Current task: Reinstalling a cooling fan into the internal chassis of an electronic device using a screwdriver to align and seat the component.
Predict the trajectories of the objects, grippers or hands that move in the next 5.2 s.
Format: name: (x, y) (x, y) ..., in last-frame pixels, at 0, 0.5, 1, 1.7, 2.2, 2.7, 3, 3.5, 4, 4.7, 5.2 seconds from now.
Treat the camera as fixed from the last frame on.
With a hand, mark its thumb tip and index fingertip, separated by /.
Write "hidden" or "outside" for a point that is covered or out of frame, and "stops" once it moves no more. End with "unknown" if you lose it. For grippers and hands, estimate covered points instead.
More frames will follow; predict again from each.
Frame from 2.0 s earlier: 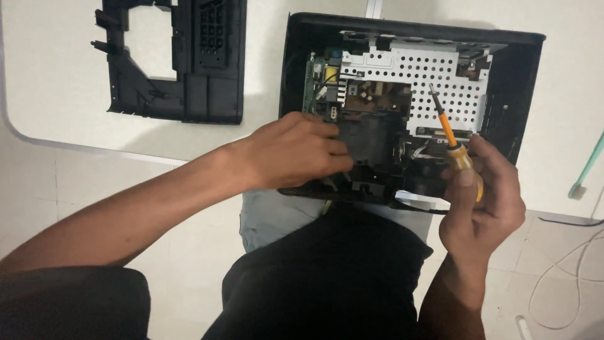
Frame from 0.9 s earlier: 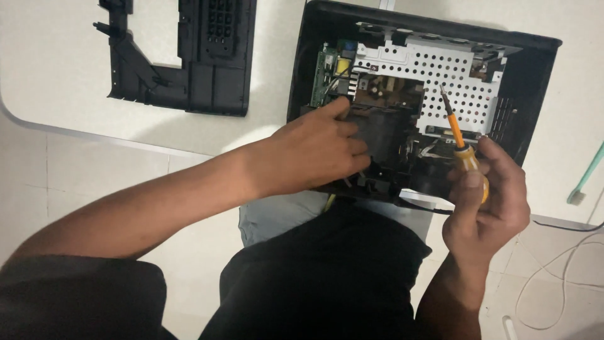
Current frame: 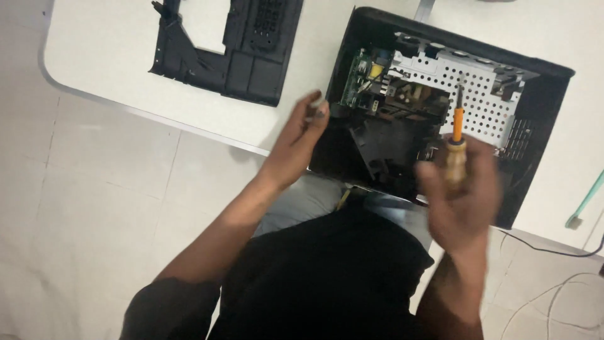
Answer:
orange and yellow screwdriver: (458, 138) (387, 126) (379, 123) (384, 120) (380, 125) (363, 131) (356, 132) (371, 131) (375, 141) (486, 180) (498, 198)
black cooling fan: (382, 146) (375, 143) (372, 135) (375, 131) (370, 135) (370, 137) (368, 140) (374, 135) (372, 136) (392, 138) (389, 143)
left hand: (323, 110)/(323, 91) (324, 103)/(324, 105) (318, 112)/(323, 106) (317, 113)/(322, 108) (318, 110)/(323, 106) (319, 108)/(324, 105) (318, 107)/(322, 105) (320, 110)/(325, 108) (323, 106)/(327, 105) (362, 151)/(367, 95) (347, 120)/(374, 122)
right hand: (423, 163)/(450, 144) (351, 155)/(383, 146) (357, 156)/(381, 147) (365, 151)/(384, 139) (364, 151)/(384, 139) (352, 152)/(369, 140) (348, 149)/(366, 139) (358, 150)/(372, 137) (360, 149)/(377, 146) (397, 163)/(441, 173) (441, 170)/(465, 191)

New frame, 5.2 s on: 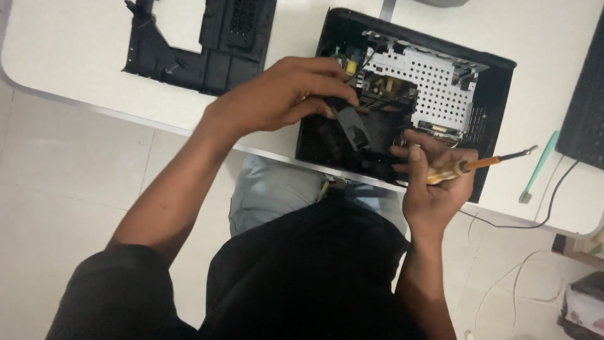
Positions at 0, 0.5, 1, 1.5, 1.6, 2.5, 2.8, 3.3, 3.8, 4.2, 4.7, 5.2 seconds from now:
orange and yellow screwdriver: (469, 166) (458, 166) (454, 166) (423, 146) (417, 143) (394, 136) (402, 135) (402, 138) (393, 144) (396, 152) (391, 153) (392, 147)
left hand: (333, 103)/(358, 103) (331, 123)/(357, 115) (334, 130)/(355, 122) (335, 129)/(358, 119) (331, 134)/(361, 114) (340, 97)/(313, 78) (344, 98)/(313, 79) (339, 91)/(312, 78) (343, 97)/(310, 80) (344, 115)/(322, 43) (336, 126)/(350, 114) (347, 129)/(353, 121)
right hand: (418, 146)/(441, 163) (414, 146)/(431, 163) (408, 146)/(424, 164) (361, 156)/(400, 157) (358, 156)/(395, 154) (359, 147)/(380, 156) (369, 142)/(383, 156) (370, 138)/(385, 155) (366, 134)/(381, 154) (371, 142)/(381, 159) (365, 147)/(373, 158) (362, 147)/(379, 160)

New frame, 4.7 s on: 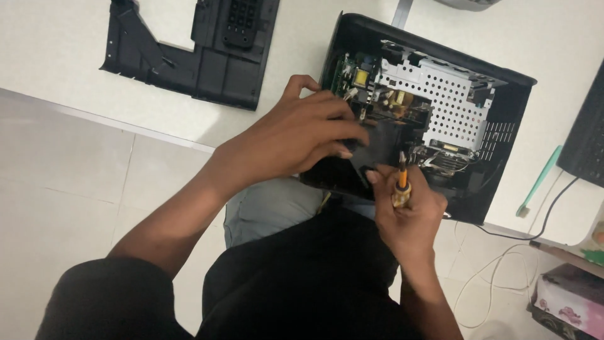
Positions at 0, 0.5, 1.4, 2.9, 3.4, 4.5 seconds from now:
orange and yellow screwdriver: (403, 181) (405, 176) (472, 200) (456, 192) (467, 191) (455, 190)
black cooling fan: (377, 148) (378, 150) (391, 149) stops
left hand: (347, 152)/(363, 140) (359, 157)/(365, 147) (351, 154)/(365, 164) (350, 161)/(355, 166) stops
right hand: (376, 172)/(384, 185) (373, 173)/(391, 188) (439, 170)/(451, 202) (426, 169)/(443, 197) (436, 167)/(447, 198) (423, 165)/(439, 190)

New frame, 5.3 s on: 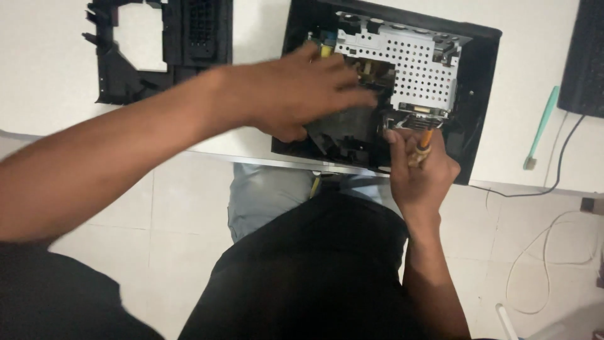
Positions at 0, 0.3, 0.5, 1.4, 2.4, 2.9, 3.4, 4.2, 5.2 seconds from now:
orange and yellow screwdriver: (424, 144) (452, 147) (371, 138) (322, 120) (319, 123) (320, 116) (311, 126) (360, 118) (352, 141)
black cooling fan: (344, 129) (344, 129) (344, 129) (331, 121) (330, 121) (331, 121) (331, 118) (331, 112) (345, 116)
open black device chassis: (385, 92) (385, 92) (385, 92) (379, 86) (377, 86) (378, 86) (376, 85) (369, 89) (376, 88)
left hand: (295, 132)/(374, 100) (266, 85)/(249, 40) (274, 111)/(269, 94) (262, 120)/(268, 99) (262, 122)/(267, 97) (261, 122)/(266, 97) (260, 119)/(267, 94) (266, 125)/(257, 93) (300, 115)/(317, 100)
right hand: (393, 131)/(405, 141) (413, 127)/(421, 150) (341, 132)/(367, 133) (309, 128)/(327, 122) (310, 128)/(329, 126) (310, 126)/(332, 125) (308, 134)/(324, 130) (335, 133)/(349, 131) (326, 156)/(346, 154)

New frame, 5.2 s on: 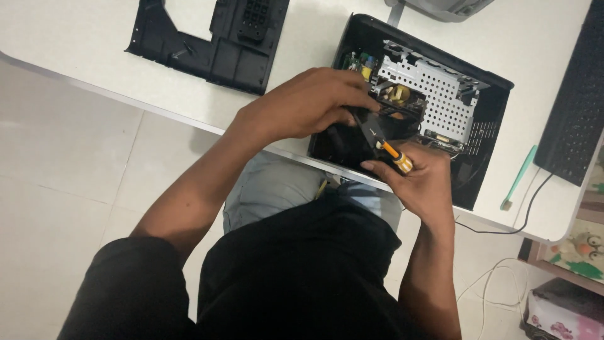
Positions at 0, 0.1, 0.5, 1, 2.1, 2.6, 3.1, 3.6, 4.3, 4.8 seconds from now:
orange and yellow screwdriver: (394, 154) (396, 155) (399, 155) (392, 153) (388, 147) (378, 145) (379, 143) (371, 148) (378, 136) (385, 136)
left hand: (354, 121)/(375, 110) (354, 123)/(375, 114) (350, 127)/(372, 117) (343, 122)/(367, 116) (355, 120)/(374, 104) (317, 118)/(313, 103) (329, 124)/(317, 104) (327, 123)/(315, 104) (328, 123)/(317, 104) (332, 131)/(317, 100)
right hand: (365, 163)/(387, 165) (365, 163)/(386, 168) (375, 164)/(388, 167) (374, 156)/(386, 168) (364, 155)/(379, 145) (363, 151)/(386, 162) (368, 144)/(382, 149) (363, 143)/(380, 150) (368, 142)/(385, 158) (374, 138)/(392, 158)

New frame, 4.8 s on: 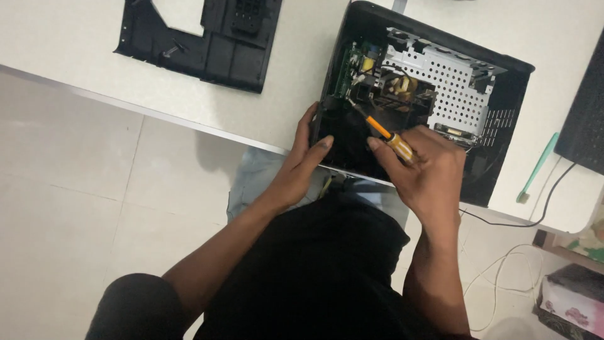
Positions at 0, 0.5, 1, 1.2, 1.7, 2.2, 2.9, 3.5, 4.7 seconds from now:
orange and yellow screwdriver: (388, 136) (376, 145) (373, 147) (374, 149) (385, 147) (383, 144) (373, 148) (370, 150) (523, 206)
black cooling fan: (382, 125) (377, 121) (380, 125) (384, 126) (385, 128) (385, 130) (384, 131) (384, 129) (394, 129)
open black device chassis: (423, 104) (420, 95) (423, 101) (424, 104) (432, 111) (432, 112) (438, 115) (430, 114) (437, 104)
left hand: (331, 133)/(314, 98) (323, 137)/(309, 99) (327, 136)/(311, 100) (330, 133)/(313, 99) (336, 104)/(340, 85) (357, 113)/(332, 125) (357, 110)/(329, 138) (351, 113)/(332, 122) (375, 123)/(332, 64)
right hand: (376, 139)/(395, 160) (364, 151)/(379, 156) (366, 155)/(387, 170) (364, 158)/(390, 175) (362, 152)/(389, 169) (362, 149)/(389, 168) (363, 149)/(379, 157) (358, 156)/(378, 161) (504, 181)/(511, 180)

